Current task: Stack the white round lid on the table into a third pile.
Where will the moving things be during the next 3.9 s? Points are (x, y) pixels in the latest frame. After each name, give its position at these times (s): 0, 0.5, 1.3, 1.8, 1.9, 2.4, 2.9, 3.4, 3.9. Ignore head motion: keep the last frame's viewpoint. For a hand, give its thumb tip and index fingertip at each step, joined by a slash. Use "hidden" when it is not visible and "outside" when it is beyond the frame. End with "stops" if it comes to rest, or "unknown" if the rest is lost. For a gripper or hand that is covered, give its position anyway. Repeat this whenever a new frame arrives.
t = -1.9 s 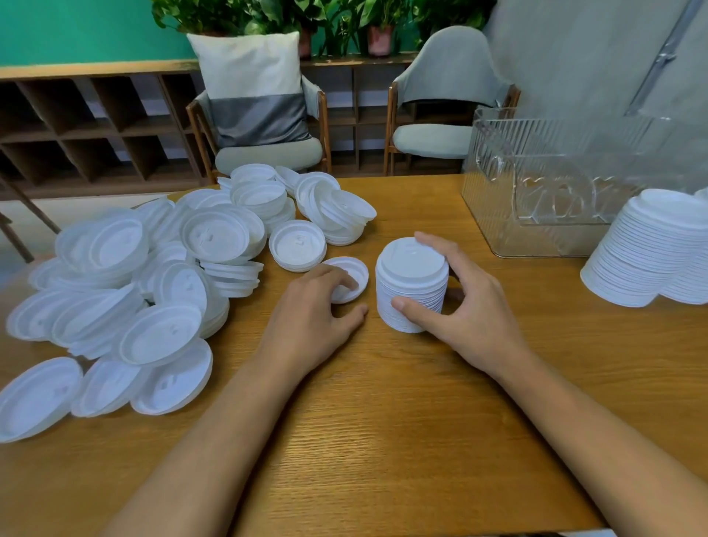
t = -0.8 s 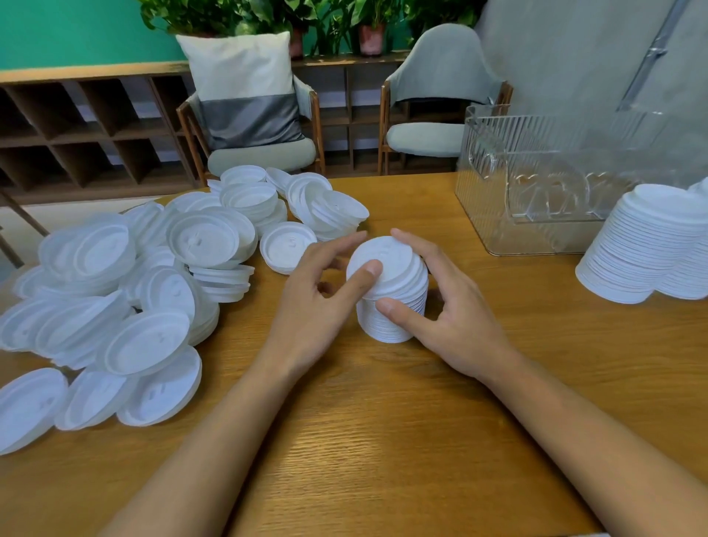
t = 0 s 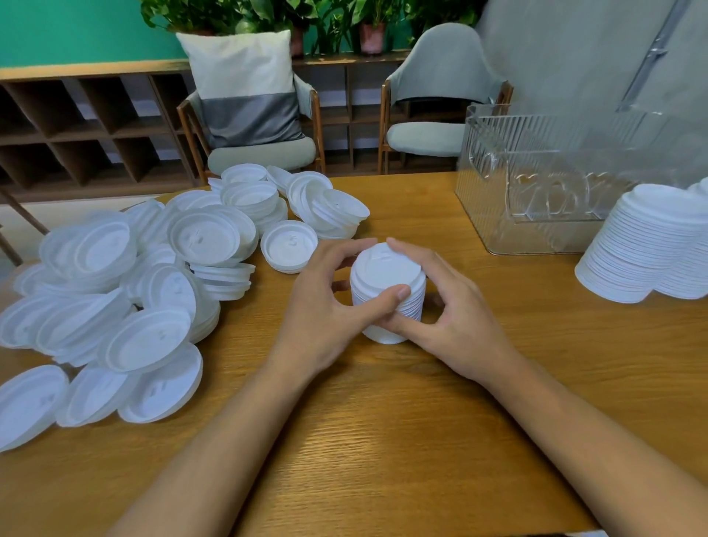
white round lid: (388, 269) (402, 261) (402, 261) (402, 261) hidden hidden hidden hidden hidden
white round lid: (289, 244) (292, 243) (336, 232) (355, 245) (376, 252) (387, 262) (388, 269) (404, 259) (404, 259)
white round lid: hidden hidden hidden hidden (287, 257) (287, 257) (287, 257) (295, 254) (337, 251)
left hand: (403, 290)/(378, 243) (297, 276)/(309, 252) (321, 239)/(310, 210) (332, 239)/(332, 214) (350, 246)/(354, 234) (388, 287)/(372, 232) (391, 282)/(381, 244) (303, 275)/(312, 255) (335, 256)/(328, 236)
right hand: (377, 317)/(388, 245) (386, 306)/(402, 237) (391, 296)/(408, 231) (384, 302)/(404, 221) (380, 305)/(397, 224) (379, 309)/(397, 227) (378, 317)/(388, 249) (388, 304)/(403, 239) (393, 293)/(412, 242)

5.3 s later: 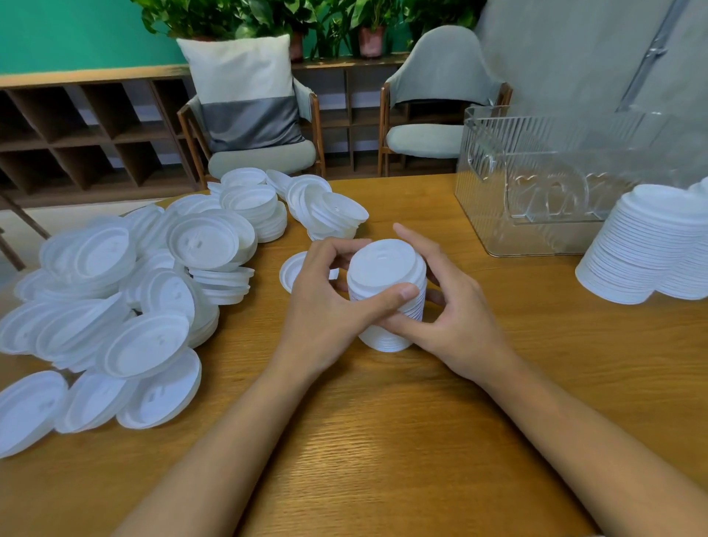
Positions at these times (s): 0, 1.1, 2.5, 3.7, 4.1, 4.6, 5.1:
white round lid: (385, 266) (387, 270) (416, 262) hidden hidden hidden hidden
white round lid: (297, 271) (297, 271) (368, 246) (394, 265) (395, 266) (416, 251) (416, 251)
left hand: (408, 291)/(373, 249) (412, 294)/(391, 247) (348, 254)/(347, 221) (417, 283)/(398, 245) (425, 285)/(398, 245) (336, 246)/(346, 214) (320, 254)/(331, 248)
right hand: (376, 317)/(397, 228) (382, 319)/(395, 243) (391, 295)/(416, 221) (388, 313)/(405, 232) (387, 322)/(411, 225) (403, 297)/(427, 231) (403, 299)/(425, 232)

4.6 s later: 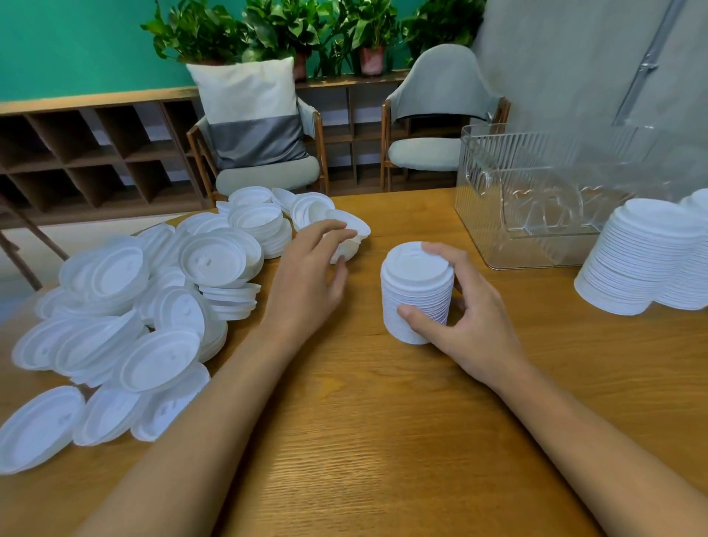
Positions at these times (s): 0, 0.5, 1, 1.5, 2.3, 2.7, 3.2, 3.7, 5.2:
white round lid: (351, 224) (346, 235) (343, 260) (341, 253) (393, 270) (394, 272) (397, 275) (419, 262) hidden
white round lid: hidden hidden hidden hidden hidden hidden (322, 271) (324, 266) (395, 275)
left hand: (338, 262)/(348, 231) (324, 269)/(334, 263) (342, 270)/(341, 239) (316, 240)/(335, 239) (398, 287)/(377, 235) (418, 289)/(388, 249) (416, 298)/(396, 255) (364, 280)/(362, 261) (385, 291)/(386, 235)
right hand: (403, 311)/(424, 247) (403, 313)/(423, 249) (400, 307)/(420, 248) (394, 306)/(409, 248) (391, 315)/(416, 231) (390, 316)/(407, 240) (396, 318)/(409, 245) (403, 307)/(422, 245) (396, 315)/(408, 245)

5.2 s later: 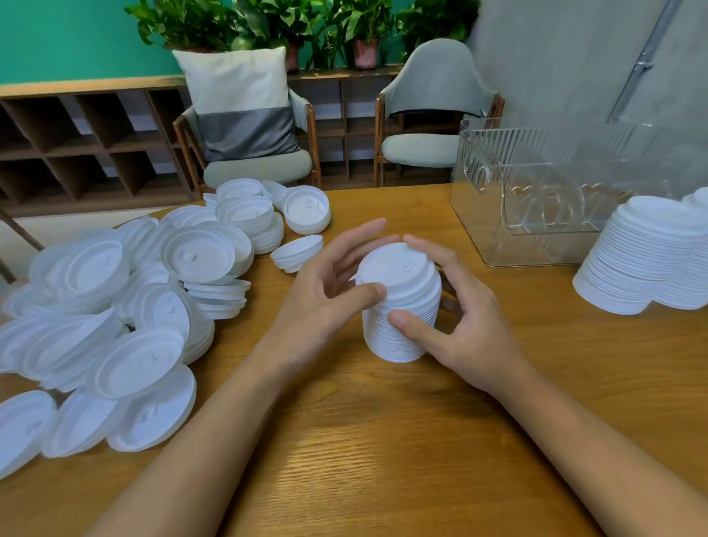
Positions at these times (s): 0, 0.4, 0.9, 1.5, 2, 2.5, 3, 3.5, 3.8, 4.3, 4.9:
white round lid: (395, 272) (391, 272) (396, 271) (417, 263) (417, 263) (417, 263) hidden hidden hidden hidden hidden
white round lid: hidden hidden hidden (344, 273) (346, 275) (354, 231) (404, 262) (407, 264) (407, 268) (421, 262) (421, 262)
left hand: (385, 290)/(386, 230) (401, 285)/(391, 237) (418, 292)/(391, 245) (352, 285)/(355, 261) (340, 293)/(349, 275) (337, 241)/(323, 204) (390, 263)/(379, 247) (418, 286)/(392, 238) (416, 292)/(398, 247) (360, 286)/(360, 263) (348, 291)/(361, 251)
right hand: (396, 315)/(409, 241) (392, 318)/(407, 241) (385, 321)/(410, 237) (400, 310)/(420, 243) (403, 309)/(421, 242) (405, 296)/(428, 228) (402, 302)/(420, 232) (394, 314)/(418, 227) (397, 312)/(414, 242) (401, 308)/(424, 236) (404, 301)/(425, 237)

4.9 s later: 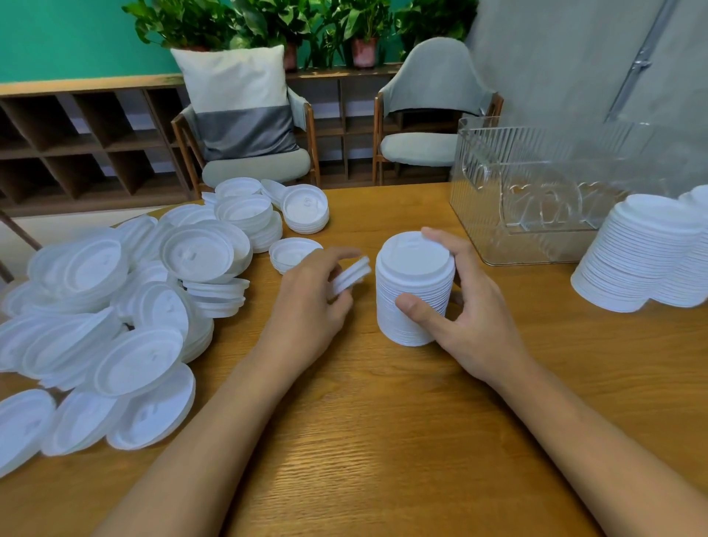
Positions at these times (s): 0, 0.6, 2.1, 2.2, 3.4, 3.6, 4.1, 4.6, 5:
white round lid: (348, 277) (385, 246) (413, 257) (413, 257) (413, 257) hidden hidden hidden hidden
white round lid: (294, 252) (294, 252) (294, 252) (292, 252) (378, 240) (404, 252) (400, 258) (400, 262) (413, 258)
left hand: (347, 289)/(359, 250) (368, 244)/(362, 221) (320, 275)/(323, 244) (307, 279)/(311, 251) (352, 241)/(353, 214) (382, 255)/(379, 240) (406, 278)/(385, 230) (415, 286)/(389, 240) (344, 253)/(343, 238)
right hand: (402, 299)/(423, 235) (399, 296)/(424, 220) (392, 309)/(416, 237) (393, 312)/(414, 238) (402, 299)/(424, 233) (402, 294)/(428, 218) (395, 304)/(424, 217) (395, 308)/(413, 231) (397, 304)/(416, 233)

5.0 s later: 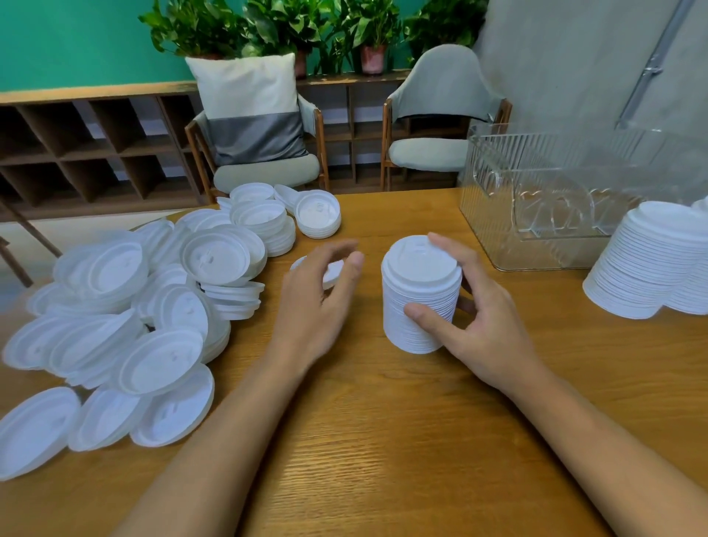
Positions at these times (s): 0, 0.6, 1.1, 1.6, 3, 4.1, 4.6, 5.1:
white round lid: (317, 270) (353, 265) (366, 244) (410, 270) (415, 268) (432, 255) stops
white round lid: (317, 209) (317, 209) (317, 209) (317, 209) (317, 209) (326, 217) (341, 261) (371, 239)
left hand: (359, 258)/(357, 243) (356, 269)/(348, 255) (336, 233)/(342, 211) (415, 271)/(399, 249) (433, 286)/(424, 246) (331, 246)/(339, 243) (353, 288)/(350, 279) (345, 238)/(345, 208)
right hand: (412, 308)/(430, 238) (418, 306)/(438, 242) (422, 303)/(435, 244) (410, 314)/(427, 240) (403, 328)/(420, 250) (415, 308)/(438, 233) (418, 312)/(439, 244) (425, 295)/(454, 225)

